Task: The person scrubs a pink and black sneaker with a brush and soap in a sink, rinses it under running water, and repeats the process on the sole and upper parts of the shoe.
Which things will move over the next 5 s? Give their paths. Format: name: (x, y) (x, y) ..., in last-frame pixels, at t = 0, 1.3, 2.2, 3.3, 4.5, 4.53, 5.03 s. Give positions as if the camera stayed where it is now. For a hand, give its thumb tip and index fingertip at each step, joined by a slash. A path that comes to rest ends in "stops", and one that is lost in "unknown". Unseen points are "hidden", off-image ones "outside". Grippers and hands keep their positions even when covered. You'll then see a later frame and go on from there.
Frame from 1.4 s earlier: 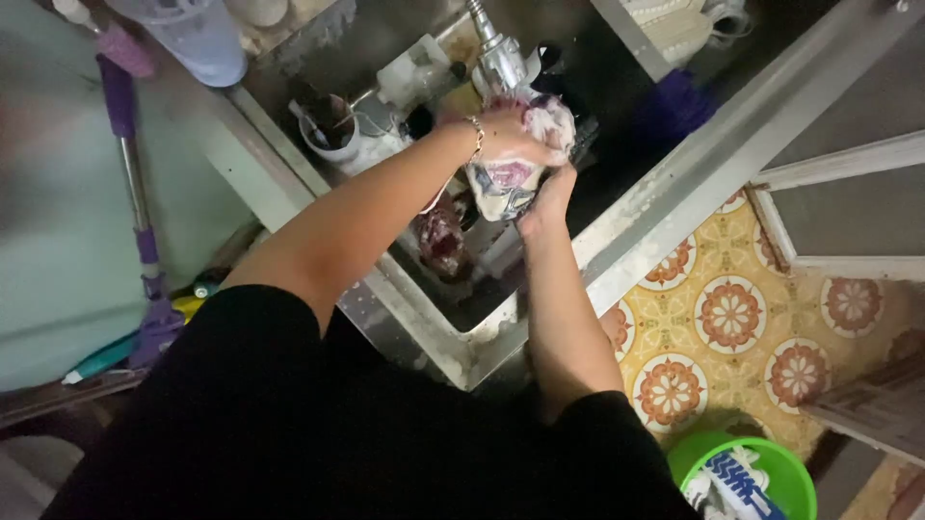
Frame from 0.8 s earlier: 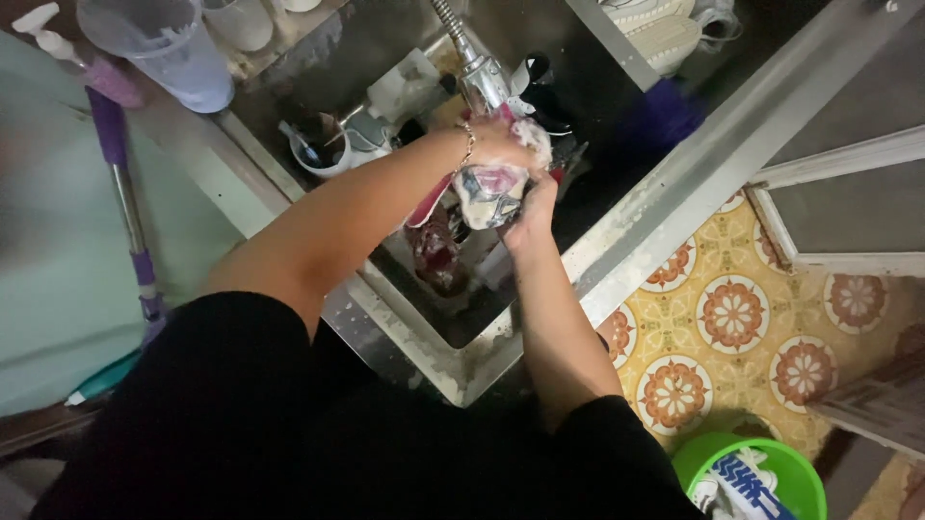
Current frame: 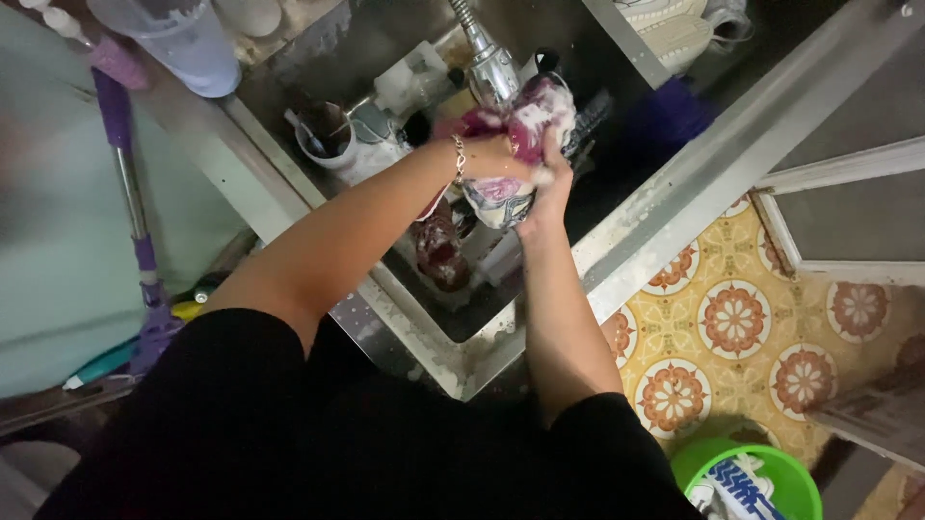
pink and black sneaker: (517, 152) (529, 124) (528, 128) (476, 170) (498, 167) (498, 166) (470, 154)
black scrub brush: (585, 127) (610, 93) hidden (543, 89) (572, 92) (573, 92) (586, 103)
left hand: (559, 186)/(551, 162) (497, 114)/(502, 124) (518, 118)/(518, 126) (456, 98)/(449, 111) (493, 97)/(507, 120) (497, 100)/(505, 125) (517, 125)/(489, 99)
right hand: (553, 123)/(526, 125) (547, 93)/(559, 96) (582, 87)/(559, 64) (542, 108)/(509, 101) (540, 104)/(526, 104) (541, 104)/(526, 105) (570, 120)/(558, 136)

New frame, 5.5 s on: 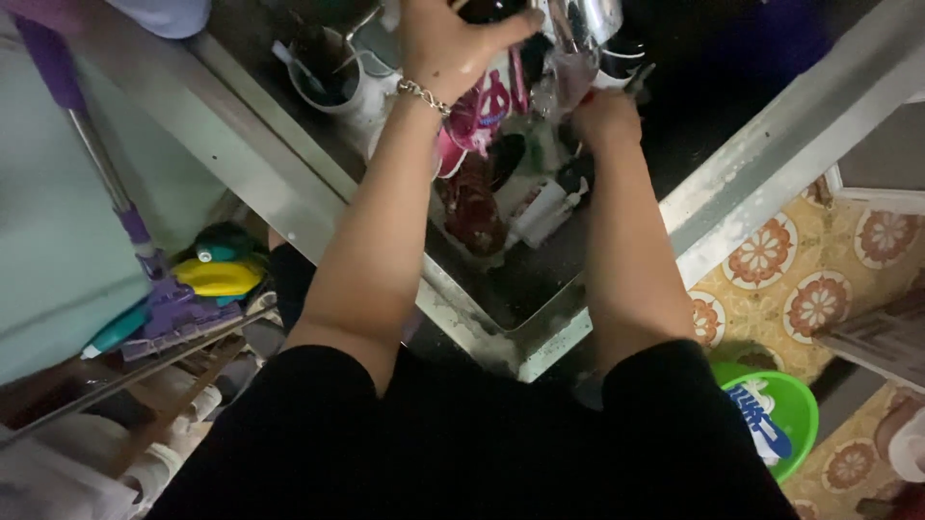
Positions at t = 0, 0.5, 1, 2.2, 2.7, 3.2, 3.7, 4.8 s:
pink and black sneaker: (502, 104) (489, 94) (472, 86) (497, 248) (521, 310) (538, 289) (542, 298) (550, 150)
white scrub brush with dark bristles: hidden hidden hidden (578, 282) (558, 271) (613, 248) (614, 266) (742, 262)
right hand: (572, 92)/(591, 101) (560, 103)/(622, 93) (543, 114)/(555, 107) (612, 260)/(605, 261) (613, 233)/(609, 229) (652, 221)/(633, 216) (651, 236)/(641, 242) (739, 282)/(750, 241)

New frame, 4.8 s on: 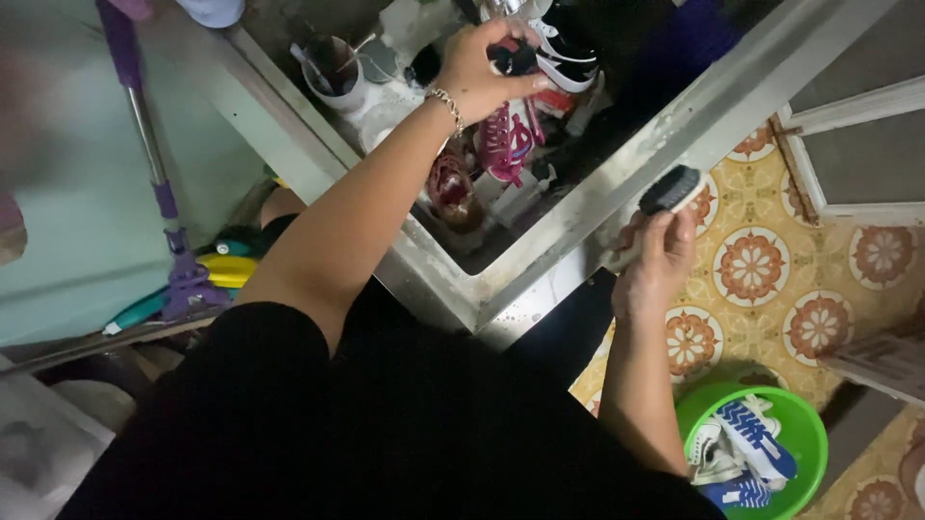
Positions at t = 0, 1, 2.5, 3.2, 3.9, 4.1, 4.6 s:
pink and black sneaker: (509, 118) (473, 226) (484, 223) (507, 215) (511, 217) (478, 204) (316, 107)
white scrub brush with dark bristles: (665, 199) (522, 199) (586, 196) (569, 192) (549, 194) (607, 144) (446, 149)
left hand: (541, 82)/(530, 52) (514, 227)/(513, 176) (506, 197)/(508, 154) (535, 208)/(530, 135) (535, 209)/(524, 139) (499, 184)/(473, 112) (233, 119)/(236, 120)
right hand: (661, 213)/(673, 185) (518, 210)/(525, 206) (597, 204)/(595, 201) (561, 207)/(582, 193) (547, 208)/(564, 197) (601, 159)/(612, 143) (432, 153)/(432, 145)

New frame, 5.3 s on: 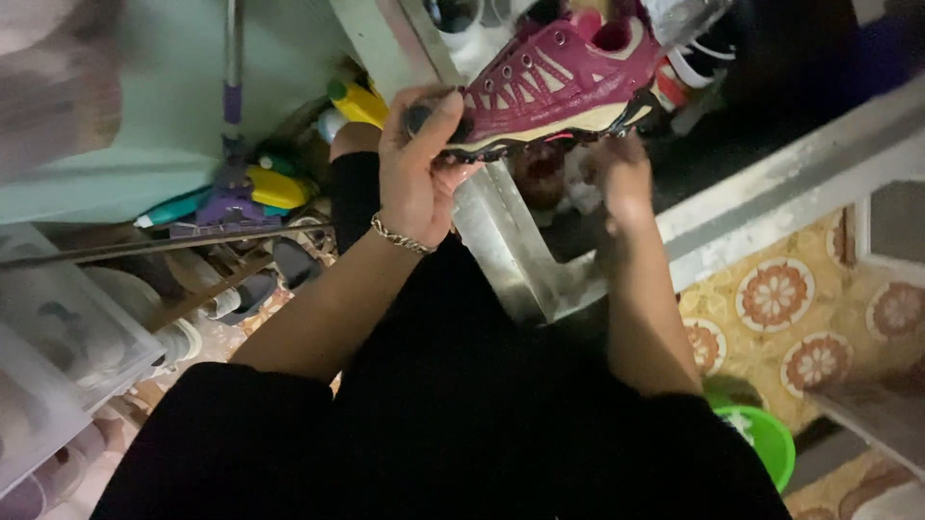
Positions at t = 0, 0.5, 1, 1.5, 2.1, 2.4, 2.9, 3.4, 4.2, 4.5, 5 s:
pink and black sneaker: (542, 84) (609, 190) (603, 209) (596, 220) (575, 166) (488, 69) (515, 40) (509, 49) (506, 39) (503, 44) (548, 65)
white scrub brush with dark bristles: (582, 169) (619, 218) (588, 261) (627, 234) (696, 176) (679, 104) (678, 64) (679, 49) hidden hidden (701, 132)
left hand: (457, 106)/(447, 102) (568, 223)/(571, 188) (584, 284)/(580, 229) (581, 289)/(575, 230) (553, 235)/(540, 183) (502, 112)/(482, 57) (487, 108)/(491, 62) (491, 117)/(488, 60) (502, 105)/(486, 48) (498, 105)/(489, 47) (535, 141)/(530, 70)
right hand: (587, 142)/(591, 137) (617, 238)/(632, 222) (592, 271)/(601, 263) (612, 256)/(624, 247) (700, 191)/(688, 204) (705, 104)/(672, 117) (693, 72)/(684, 63) (705, 42)/(678, 46) (492, 107)/(499, 91) (507, 106)/(513, 90) (662, 149)/(662, 151)

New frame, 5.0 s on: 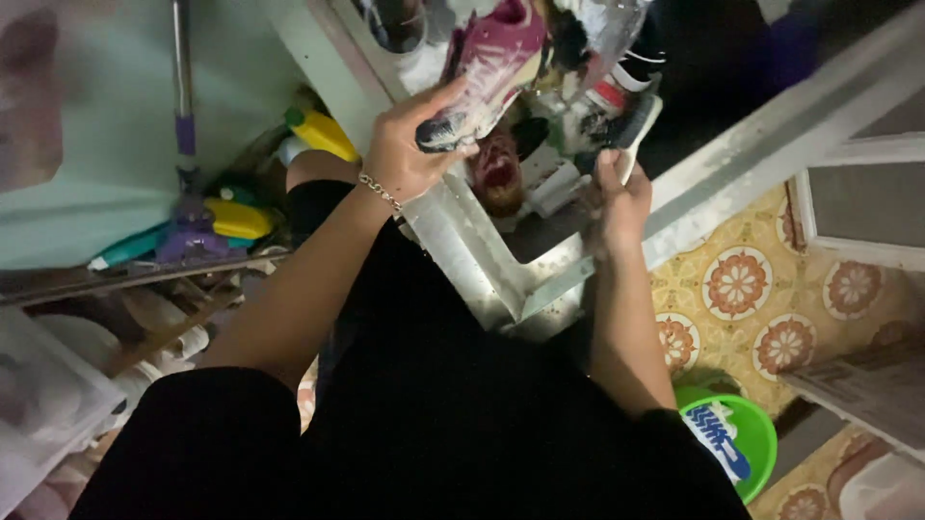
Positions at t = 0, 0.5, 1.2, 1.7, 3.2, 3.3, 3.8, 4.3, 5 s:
pink and black sneaker: (484, 75) (599, 61) (682, 53) (725, 56) (746, 62) (745, 61) (746, 60) (735, 58) (723, 61)
white scrub brush with dark bristles: (636, 130) (665, 95) (747, 94) (776, 117) (796, 116) (797, 114) (798, 113) (796, 108) (788, 98)
clear plastic cup: (458, 121) (458, 121) (435, 93) (531, 95) (600, 73) (602, 72) (600, 73) (556, 102) (477, 93)
left hand: (482, 147)/(467, 80) (567, 133)/(560, 73) (469, 126)/(466, 124) (497, 57)/(502, 62) (577, 100)/(585, 110) (575, 100)/(586, 109) (570, 96)/(586, 108) (527, 137)/(541, 138) (458, 168)/(478, 163)
right hand: (602, 149)/(604, 150) (621, 74)/(625, 84) (682, 55)/(718, 65) (734, 67)/(755, 89) (747, 62)/(779, 86) (747, 63)/(775, 87) (747, 62)/(766, 83) (745, 59)/(760, 76) (733, 56)/(760, 73)

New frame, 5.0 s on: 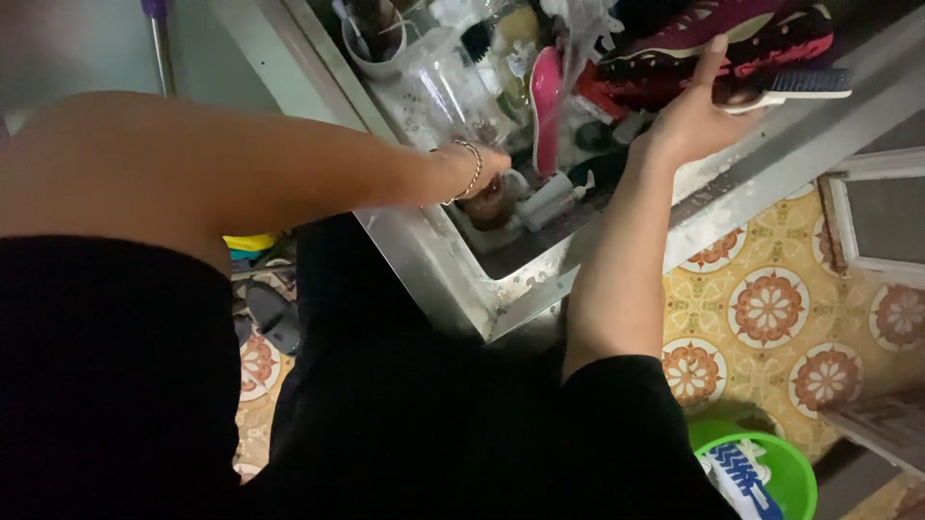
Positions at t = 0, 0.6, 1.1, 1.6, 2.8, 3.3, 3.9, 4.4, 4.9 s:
pink and black sneaker: (715, 51) (632, 55) (585, 66) (659, 16) (566, 90) (507, 101) (666, 78) (755, 62) (778, 55)
white scrub brush with dark bristles: (792, 88) (724, 60) (680, 52) (727, 46) (640, 26) (575, 47) (751, 84) (822, 106) (848, 93)
clear plastic cup: (451, 94) (423, 90) (429, 91) (424, 109) (424, 109) (424, 109) (424, 109) hidden hidden
pink insole with white underside: (545, 110) (545, 110) (545, 110) (545, 110) (545, 110) (545, 110) (545, 110) (578, 59) (584, 152)
left hand: (433, 173)/(458, 168) (430, 134)/(430, 118) (426, 126)/(425, 129) (601, 29)/(557, 88) unknown
right hand: (724, 43)/(760, 63) (639, 41)/(663, 46) (609, 50)/(639, 90) (645, 30)/(674, 22) (559, 71)/(594, 55) (508, 103)/(557, 101) (663, 54)/(697, 69) (767, 44)/(835, 99) (756, 46)/(829, 103)

